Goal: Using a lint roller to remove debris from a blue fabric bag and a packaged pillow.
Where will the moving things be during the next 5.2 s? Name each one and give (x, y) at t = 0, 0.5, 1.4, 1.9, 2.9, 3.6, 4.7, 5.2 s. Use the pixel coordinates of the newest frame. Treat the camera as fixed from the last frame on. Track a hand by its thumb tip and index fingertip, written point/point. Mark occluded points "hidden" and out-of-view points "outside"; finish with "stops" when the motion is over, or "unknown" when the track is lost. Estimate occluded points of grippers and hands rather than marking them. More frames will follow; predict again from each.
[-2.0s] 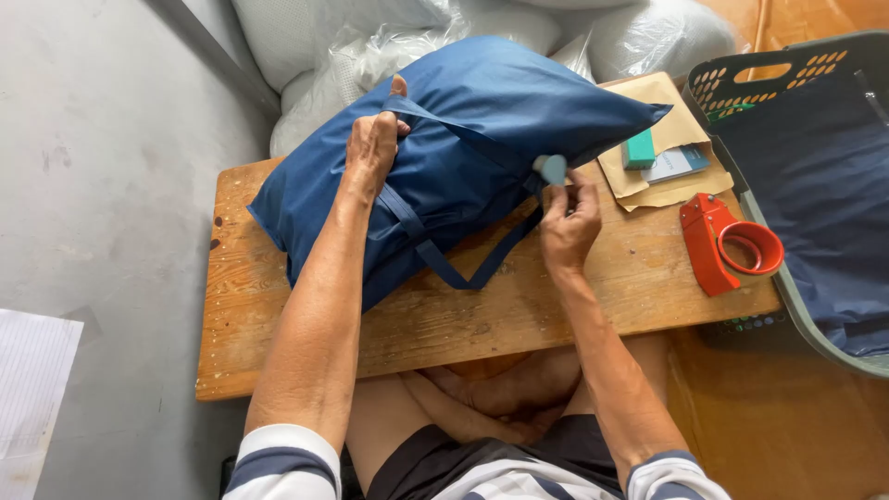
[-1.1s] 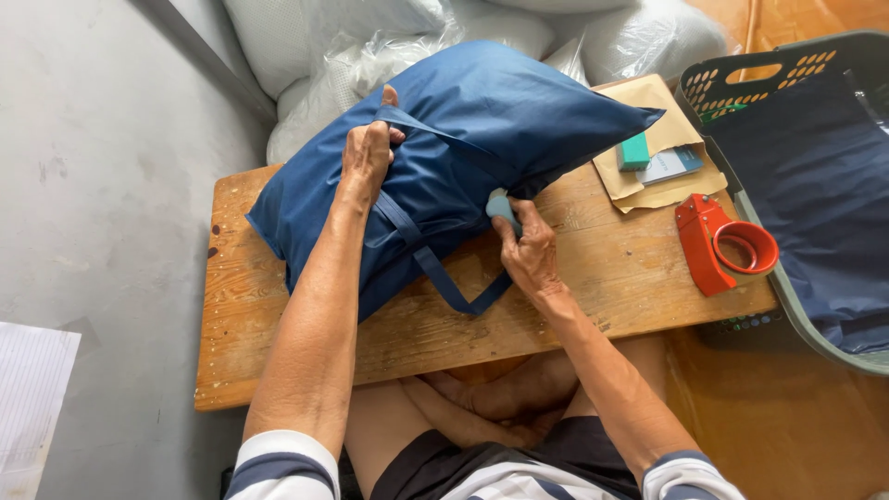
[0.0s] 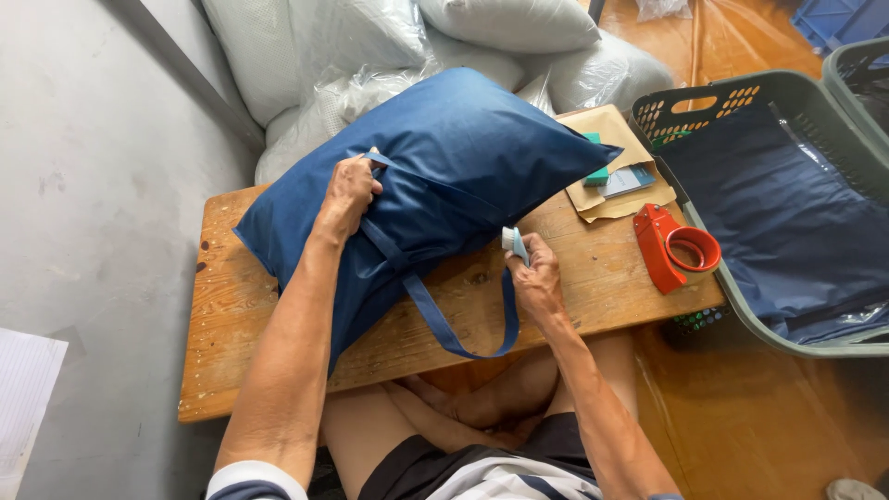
stuffed blue fabric bag with handles: (413, 192) (414, 219) (418, 209) stops
small light blue lint brush: (515, 244) (487, 286) (501, 185) (549, 216) (584, 224) (610, 205) (598, 218) (532, 225)
left hand: (371, 161)/(386, 167) (334, 157)/(364, 171) (504, 241)/(497, 209) (488, 231)/(479, 227) (478, 217)/(478, 215) (476, 213)/(473, 210) stops
right hand: (510, 255)/(508, 252) (471, 291)/(493, 273) (503, 196)/(507, 165) (536, 228)/(571, 204) (584, 235)/(597, 226) (615, 217)/(622, 211) (593, 233)/(608, 226) (539, 236)/(545, 228)

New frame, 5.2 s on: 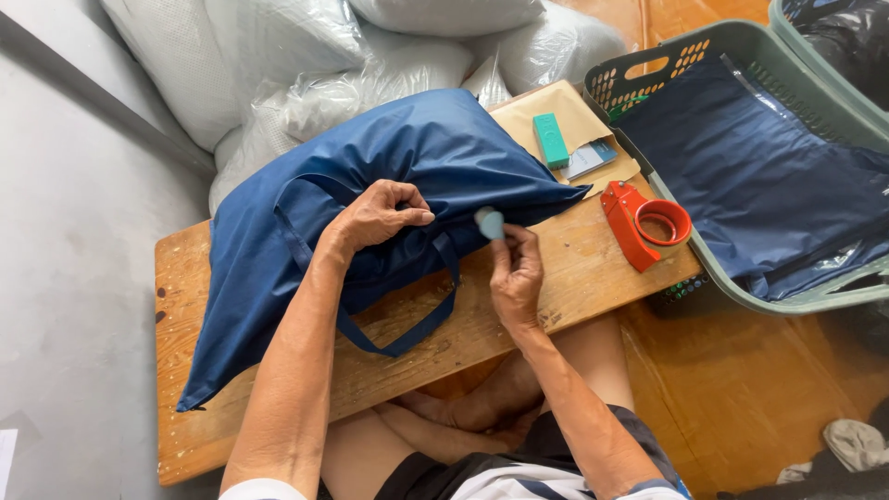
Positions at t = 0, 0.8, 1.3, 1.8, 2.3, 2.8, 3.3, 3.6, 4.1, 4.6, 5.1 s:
small light blue lint brush: (492, 226) (438, 248) (443, 248) (540, 272) (504, 307) (493, 255) (492, 252) (469, 291) (453, 280) (461, 116) (471, 211)
left hand: (431, 218)/(428, 217) (432, 218)/(427, 217) (434, 221)/(431, 219) (462, 300)/(450, 287) (394, 375)/(374, 368) (297, 319)/(300, 357) (322, 330)/(335, 346) (285, 344)/(300, 355) (269, 294)/(280, 295) (167, 250)/(150, 250) (266, 300)/(222, 283)
right hand: (501, 237)/(506, 227) (446, 259)/(446, 247) (454, 260)/(452, 247) (550, 282)/(550, 264) (487, 319)/(505, 296) (470, 261)/(507, 218) (470, 261)/(504, 215) (462, 302)/(483, 253) (463, 292)/(456, 245) (455, 122)/(455, 95) (472, 200)/(466, 177)

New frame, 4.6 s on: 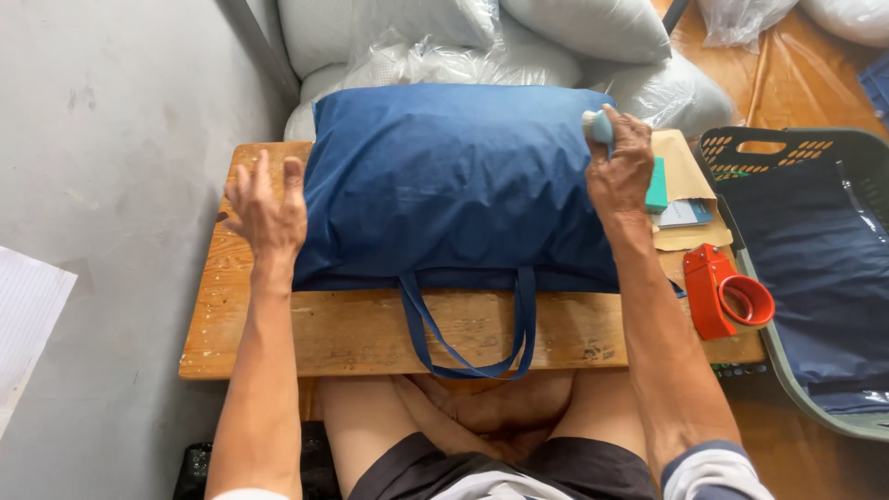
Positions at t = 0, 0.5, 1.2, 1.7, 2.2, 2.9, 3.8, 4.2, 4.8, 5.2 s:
small light blue lint brush: (600, 128) (575, 221) (574, 209) (419, 341) (415, 326) (419, 315) (431, 337) (444, 357) (479, 322) (432, 307)
left hand: (292, 156)/(263, 150) (346, 236)/(308, 205) (430, 314)/(401, 315) (415, 344)/(417, 339) (420, 345)/(419, 338) (405, 301)/(420, 292) (420, 312)/(427, 295) (426, 309)/(426, 292) (457, 343)/(426, 301) (464, 355)/(422, 297)
right hand: (591, 132)/(604, 106) (581, 211)/(583, 188) (587, 206)/(579, 178) (437, 348)/(420, 336) (428, 333)/(417, 327) (428, 323)/(418, 314) (425, 351)/(425, 326) (469, 353)/(465, 356) (492, 333)/(487, 323) (442, 312)/(436, 306)

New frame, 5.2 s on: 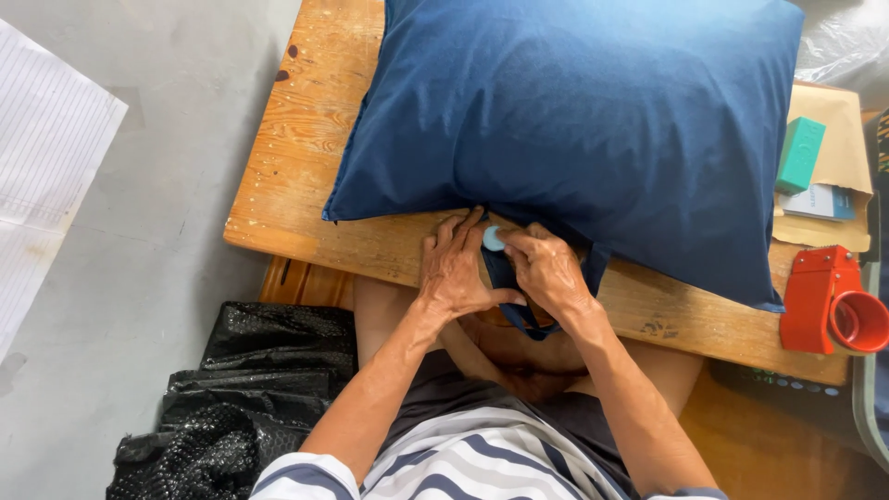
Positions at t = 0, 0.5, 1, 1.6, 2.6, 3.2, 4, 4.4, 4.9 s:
small light blue lint brush: (495, 239) (497, 249) (526, 297) (528, 296) (525, 288) (552, 281) (535, 273) (530, 279) (523, 298)
left hand: (519, 299)/(488, 225) (528, 310)/(491, 222) (507, 278)/(522, 272) (497, 257)/(514, 256) (491, 287)/(481, 283) (495, 293)/(491, 286) (498, 294)/(491, 291) (512, 289)/(503, 279) (506, 297)/(499, 287)
right hand: (505, 247)/(499, 238) (507, 259)/(504, 251) (546, 310)/(532, 302) (549, 309)/(537, 303) (531, 306)/(528, 286) (556, 298)/(552, 278) (546, 291)/(538, 274) (538, 297)/(531, 278) (531, 317)/(525, 298)

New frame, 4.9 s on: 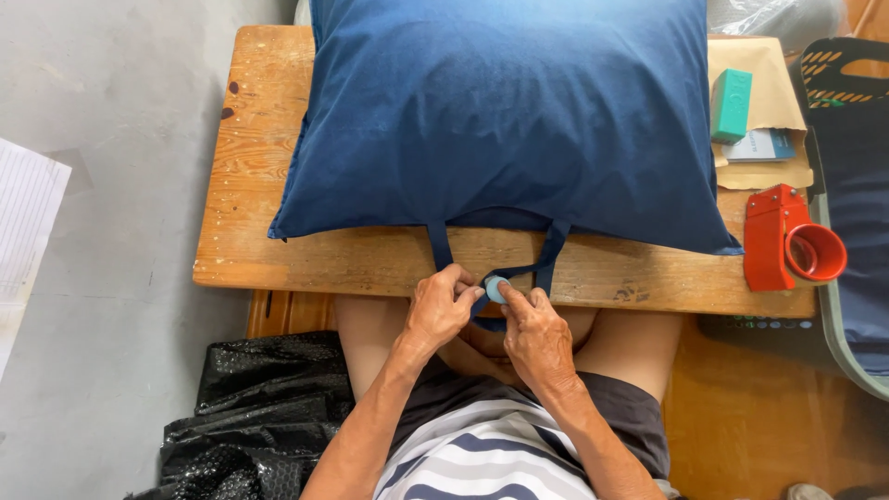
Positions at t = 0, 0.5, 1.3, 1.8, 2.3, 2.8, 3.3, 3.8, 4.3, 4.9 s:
small light blue lint brush: (496, 289) (501, 294) (515, 274) (528, 260) (520, 266) (517, 269) (525, 261) (549, 234) (550, 239) (536, 273)
left hand: (479, 291)/(471, 282) (483, 297)/(477, 286) (477, 302)/(474, 296) (479, 300)/(474, 297) (504, 285)/(494, 288) (500, 291)/(491, 295) (503, 294)/(494, 294) (499, 295)/(492, 297) (500, 297)/(493, 298) (501, 307)/(495, 307)
right hand: (507, 307)/(499, 288) (513, 310)/(504, 291) (529, 290)/(518, 273) (544, 273)/(533, 256) (533, 282)/(521, 264) (529, 284)/(518, 268) (536, 275)/(528, 259) (561, 251)/(550, 228) (562, 261)/(551, 241) (541, 286)/(532, 262)

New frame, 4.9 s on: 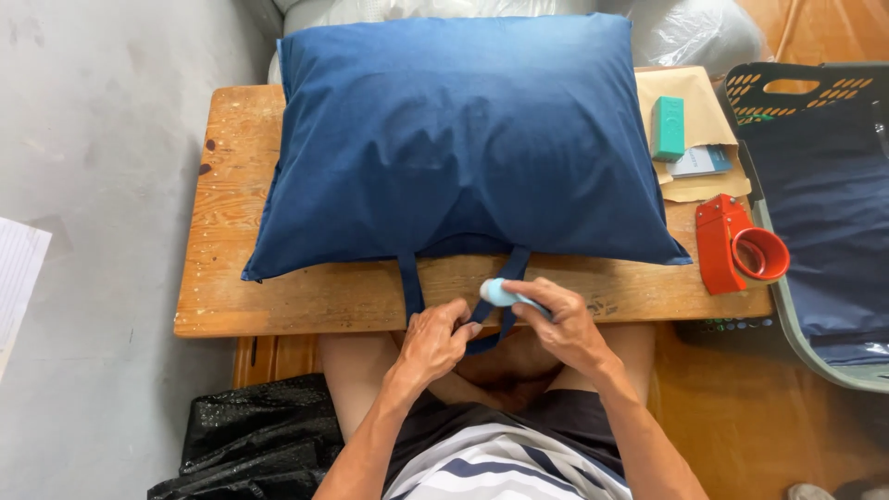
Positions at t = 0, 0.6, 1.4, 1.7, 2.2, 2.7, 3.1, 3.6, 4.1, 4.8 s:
stuffed blue fabric bag with handles: (461, 142) (473, 145) (458, 144) (459, 140) (457, 138) (459, 138) (458, 140) (457, 146) (469, 145) (486, 151)
small light blue lint brush: (503, 293) (546, 273) (472, 133) (504, 179) (496, 150) (511, 218) (507, 184) (489, 154) (510, 187) (567, 218)
left hand: (475, 328)/(470, 329) (480, 184)/(475, 177) (468, 109)/(469, 124) (469, 109)/(465, 125) (468, 110)/(466, 126) (469, 107)/(467, 123) (467, 107)/(466, 123) (462, 110)/(464, 126) (484, 174)/(499, 181) (526, 218)/(555, 205)
right hand: (509, 305)/(498, 282) (549, 288)/(555, 265) (484, 147)/(474, 123) (518, 197)/(507, 177) (513, 169)/(500, 144) (522, 236)/(511, 216) (518, 202)/(510, 178) (501, 175)/(494, 151) (523, 211)/(523, 176) (576, 244)/(578, 206)

